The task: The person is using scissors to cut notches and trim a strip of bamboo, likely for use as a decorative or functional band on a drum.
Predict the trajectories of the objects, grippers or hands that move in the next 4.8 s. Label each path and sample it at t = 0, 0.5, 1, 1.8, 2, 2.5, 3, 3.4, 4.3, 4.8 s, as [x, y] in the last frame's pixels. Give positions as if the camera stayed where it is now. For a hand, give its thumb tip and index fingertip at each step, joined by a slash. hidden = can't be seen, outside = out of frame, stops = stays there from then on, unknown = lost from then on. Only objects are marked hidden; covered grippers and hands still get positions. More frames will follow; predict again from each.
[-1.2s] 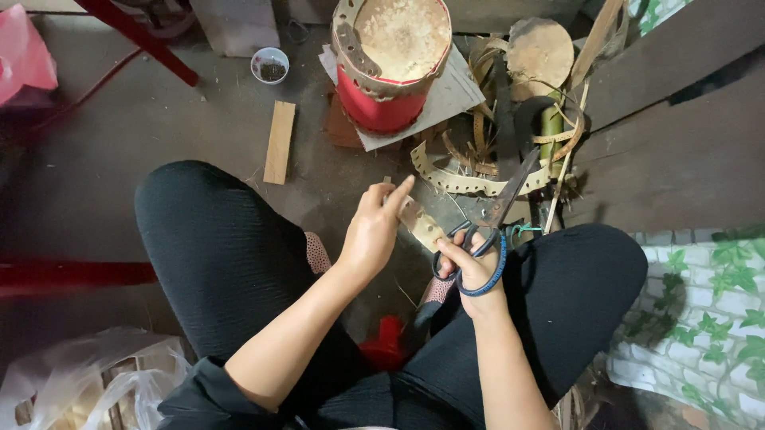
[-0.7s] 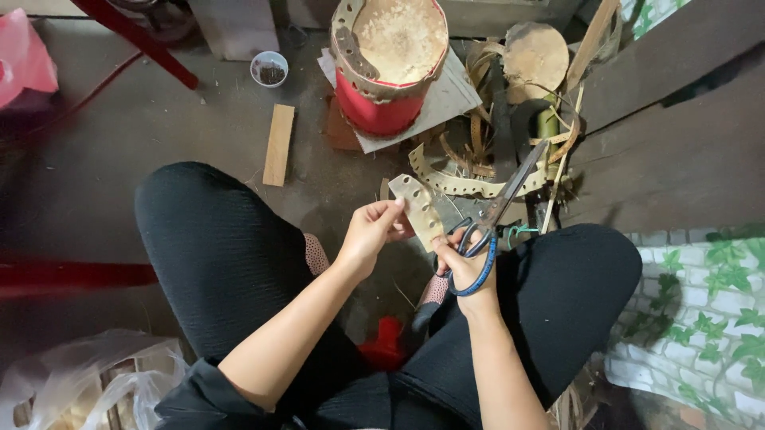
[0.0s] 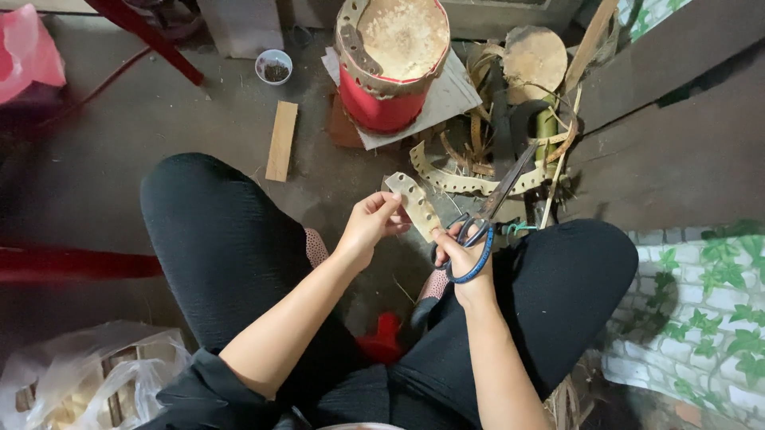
blue-handled scissors: [486, 214] [481, 207] [445, 209] [409, 223] stops
short pale perforated strip: [415, 204] [411, 199] [373, 168] [355, 152] [356, 152] [361, 154] stops
left hand: [398, 196]/[403, 205] [412, 202]/[409, 205] [392, 178]/[390, 178] [383, 171]/[373, 159] [384, 172]/[373, 158] [388, 179]/[375, 156] [388, 179]/[376, 154] [388, 179]/[375, 150] [388, 183]/[378, 165] [389, 184]/[384, 169]
right hand: [434, 231]/[450, 232] [430, 225]/[445, 227] [437, 217]/[427, 243] [416, 240]/[399, 259] [418, 240]/[399, 262] [419, 241]/[398, 261] [423, 240]/[398, 260] [420, 240]/[401, 264] [415, 246]/[398, 251] [413, 242]/[412, 273]

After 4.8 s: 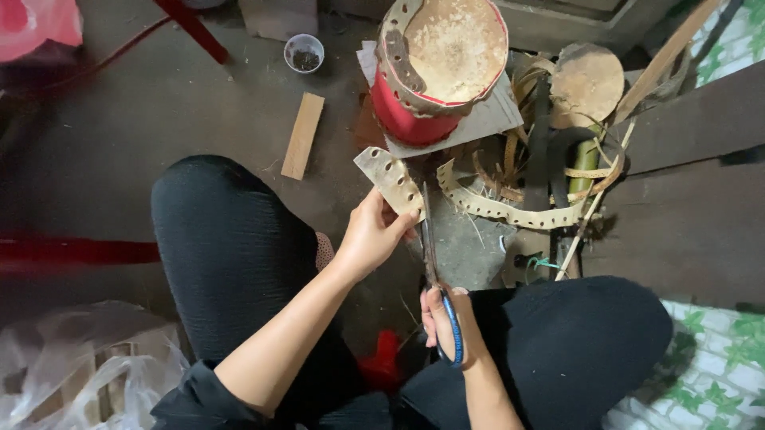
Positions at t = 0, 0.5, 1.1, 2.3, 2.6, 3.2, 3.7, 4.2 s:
blue-handled scissors: [430, 263] [437, 262] [440, 262] [446, 259] [498, 251] [537, 251] [519, 247] [681, 324]
short pale perforated strip: [391, 180] [404, 188] [410, 199] [415, 203] [403, 199] [450, 256] [438, 247] [409, 198]
left hand: [413, 219]/[409, 201] [419, 224]/[411, 241] [425, 234]/[419, 248] [429, 241]/[419, 265] [422, 235]/[412, 256] [416, 231]/[420, 215] [423, 235]/[413, 216] [385, 208]/[384, 194]
right hand: [431, 288]/[424, 315] [440, 288]/[421, 306] [438, 288]/[421, 299] [449, 288]/[430, 307] [506, 271]/[457, 284] [461, 274]/[484, 278] [466, 263]/[476, 276] [688, 311]/[701, 310]

